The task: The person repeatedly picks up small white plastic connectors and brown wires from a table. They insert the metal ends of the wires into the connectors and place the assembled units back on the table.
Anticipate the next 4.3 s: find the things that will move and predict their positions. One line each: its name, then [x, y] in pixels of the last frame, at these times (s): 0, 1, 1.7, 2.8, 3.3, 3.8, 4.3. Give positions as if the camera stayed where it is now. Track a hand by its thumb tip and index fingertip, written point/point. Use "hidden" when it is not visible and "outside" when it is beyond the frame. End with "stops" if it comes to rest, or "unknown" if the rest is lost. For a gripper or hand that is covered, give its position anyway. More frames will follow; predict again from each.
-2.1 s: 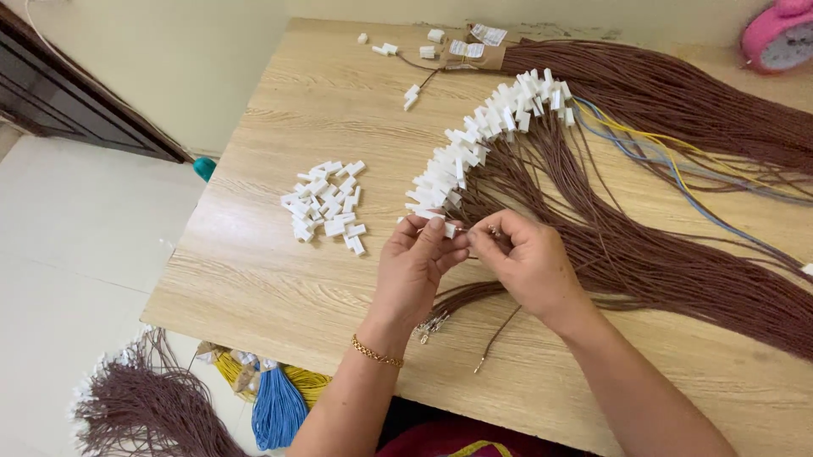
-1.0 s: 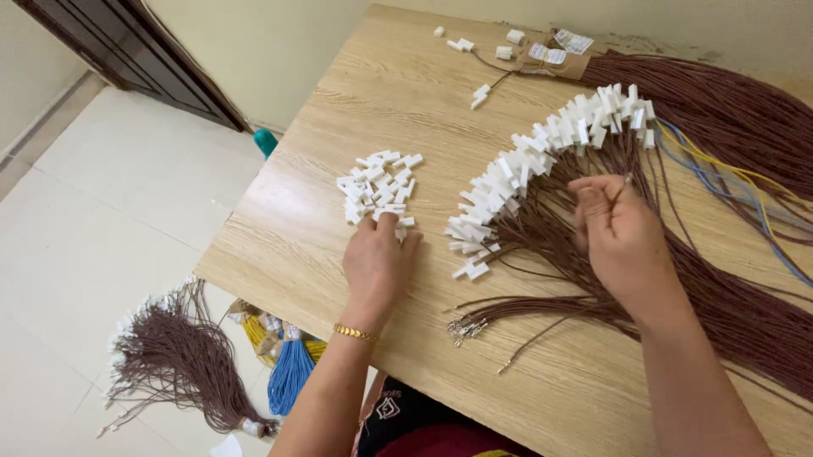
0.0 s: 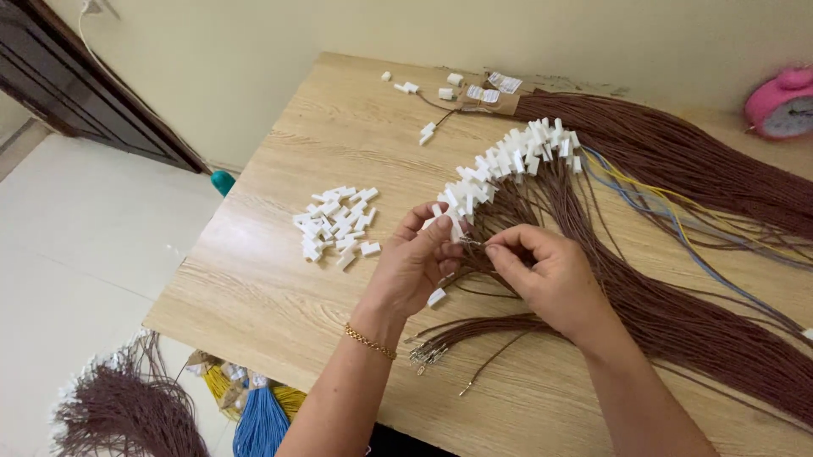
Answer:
white plastic connector: [447, 225] [455, 237] [469, 238] hidden hidden hidden hidden
white plastic connector: hidden hidden hidden [399, 227] [468, 234] [468, 226] [462, 227]
left hand: [441, 217]/[441, 208] [450, 222]/[454, 231] [468, 222]/[470, 225] [398, 241]/[393, 225] [468, 241]/[470, 220] [465, 236]/[468, 217] [452, 228]/[461, 214]
right hand: [494, 253]/[494, 248] [496, 253]/[502, 253] [488, 248]/[494, 250] [513, 239]/[512, 233] [500, 238]/[499, 235] [505, 232]/[506, 228] [499, 242]/[504, 240]

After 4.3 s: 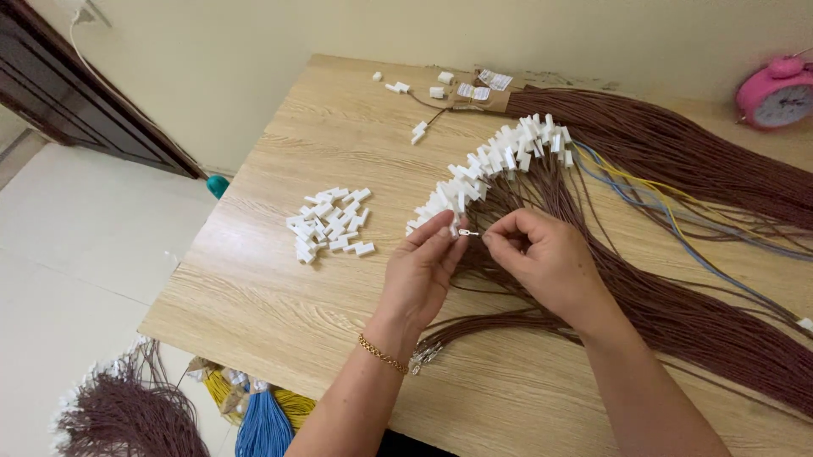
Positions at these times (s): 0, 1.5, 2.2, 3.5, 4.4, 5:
white plastic connector: hidden hidden hidden [381, 226] [432, 242] [443, 244]
brown wire with metal terminal: hidden hidden hidden [462, 294] [472, 243] [478, 248]
left hand: [443, 229]/[452, 214] [445, 233]/[444, 223] [457, 238]/[443, 222] [385, 231]/[385, 219] [426, 244]/[432, 230] [433, 242]/[442, 226]
right hand: [489, 241]/[494, 239] [483, 254]/[496, 251] [481, 252]/[494, 248] [469, 298]/[470, 292] [481, 251]/[482, 244] [485, 256]/[490, 250]

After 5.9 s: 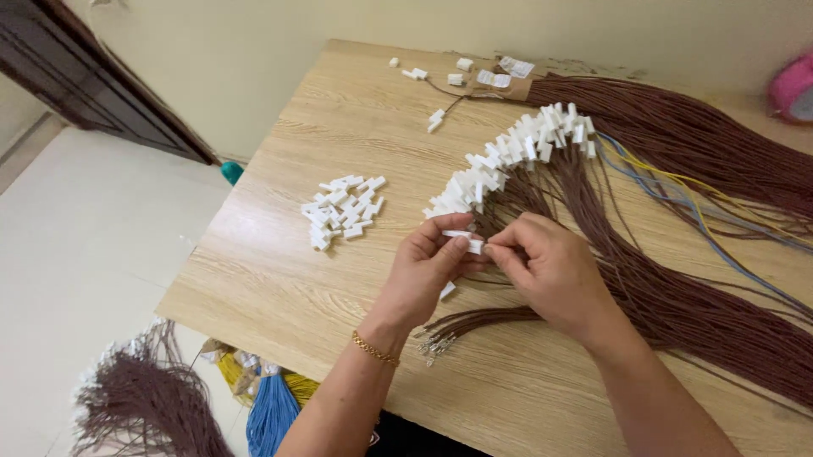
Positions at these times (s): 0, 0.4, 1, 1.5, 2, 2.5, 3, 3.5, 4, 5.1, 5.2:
white plastic connector: [465, 241] [462, 238] [481, 226] hidden hidden hidden hidden hidden hidden hidden hidden
brown wire with metal terminal: [486, 248] [482, 244] [503, 228] hidden hidden hidden hidden hidden hidden hidden hidden
white plastic connector: hidden hidden hidden hidden [381, 229] [385, 235] [446, 222] [453, 230] [458, 218] [463, 234] [464, 235]
brown wire with metal terminal: hidden hidden hidden [459, 301] [479, 248] [484, 247] [492, 236] [496, 236] [497, 235] [490, 242] [490, 242]
left hand: [462, 237]/[470, 221] [456, 235]/[465, 215] [449, 232]/[446, 195] [364, 224]/[363, 221] [373, 236]/[371, 226] [382, 246]/[382, 223] [451, 233]/[451, 214] [461, 236]/[462, 218] [444, 221]/[451, 208] [447, 218]/[456, 221] [448, 217]/[457, 223]
right hand: [490, 250]/[500, 246] [489, 250]/[494, 251] [508, 234]/[512, 223] [459, 306]/[467, 304] [496, 260]/[486, 249] [490, 254]/[492, 245] [500, 240]/[501, 235] [503, 242]/[506, 236] [505, 240]/[506, 236] [495, 251]/[504, 248] [495, 252]/[505, 248]

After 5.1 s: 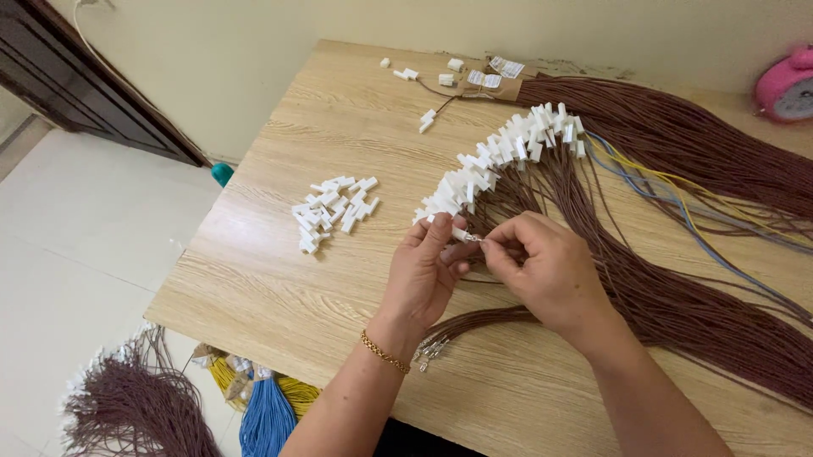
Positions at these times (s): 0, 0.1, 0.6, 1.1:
left hand: [439, 217]/[448, 220] [439, 216]/[449, 222] [453, 219]/[450, 232] [458, 217]/[457, 224]

